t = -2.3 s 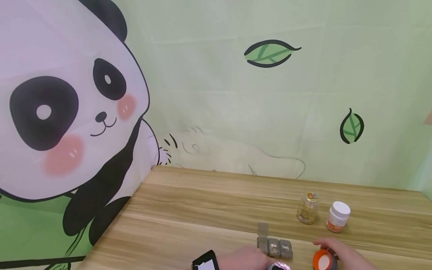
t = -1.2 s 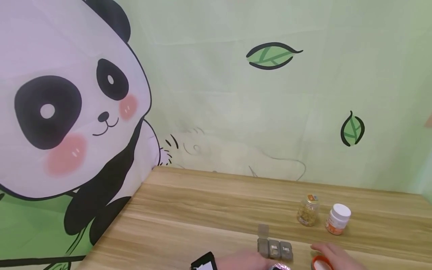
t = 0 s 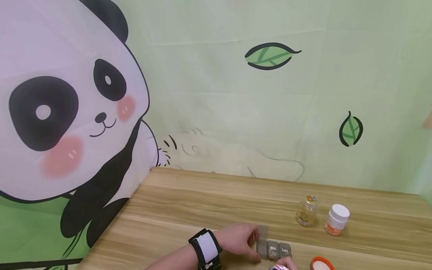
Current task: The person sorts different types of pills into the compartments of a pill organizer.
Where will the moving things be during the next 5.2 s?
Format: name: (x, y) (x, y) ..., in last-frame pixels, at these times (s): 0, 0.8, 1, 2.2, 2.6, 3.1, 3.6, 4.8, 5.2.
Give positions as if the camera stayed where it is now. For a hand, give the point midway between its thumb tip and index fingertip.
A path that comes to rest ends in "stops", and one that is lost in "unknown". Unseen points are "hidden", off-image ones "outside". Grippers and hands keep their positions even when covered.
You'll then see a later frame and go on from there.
gray pill bottle with white and orange label: hidden (301, 244) (299, 239) (282, 241) (282, 241) (281, 239) (279, 238) stops

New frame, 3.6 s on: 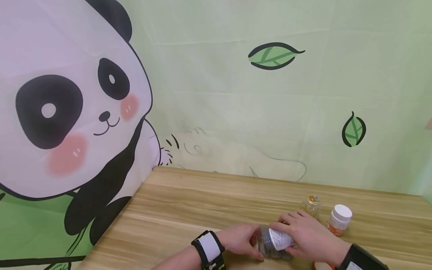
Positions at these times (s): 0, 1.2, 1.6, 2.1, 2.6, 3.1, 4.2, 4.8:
gray pill bottle with white and orange label: (281, 238) (279, 238) (279, 237) (279, 238) (286, 237) (301, 236) (283, 264) (282, 265)
right hand: (270, 230) (268, 231) (268, 231) (268, 230) (273, 229) (286, 225) (270, 253) (303, 250)

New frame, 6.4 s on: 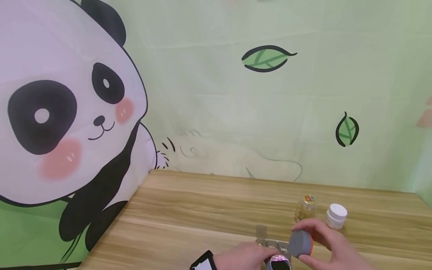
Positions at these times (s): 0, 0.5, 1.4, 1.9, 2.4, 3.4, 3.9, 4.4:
gray bottle cap with orange inside: (301, 244) (281, 258) (280, 261) stops
right hand: (288, 234) (279, 249) (277, 251) (263, 249) (267, 251) (263, 248) (274, 247) (270, 245)

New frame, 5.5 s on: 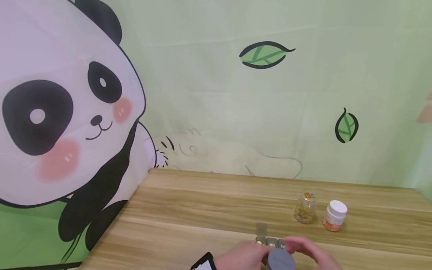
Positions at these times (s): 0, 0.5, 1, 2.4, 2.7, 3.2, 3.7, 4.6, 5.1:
gray pill bottle with white and orange label: (276, 268) (276, 268) (277, 267) (278, 268) (278, 268) (292, 267) (323, 258) (333, 243) (334, 241)
gray bottle cap with orange inside: (281, 260) (281, 260) (281, 260) (283, 260) (283, 261) (298, 259) (329, 244) (339, 228) (339, 228)
left hand: (272, 260) (268, 258) (267, 259) (257, 255) (256, 254) (255, 252) (254, 250) (252, 243) (252, 222)
right hand: (279, 243) (267, 247) (267, 246) (269, 243) (268, 245) (283, 245) (307, 232) (311, 212) (262, 236)

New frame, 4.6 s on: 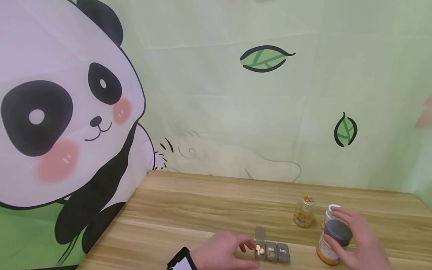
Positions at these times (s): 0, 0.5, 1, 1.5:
left hand: (251, 247) (251, 226) (255, 226) unknown
right hand: (310, 216) (261, 240) (263, 243) unknown

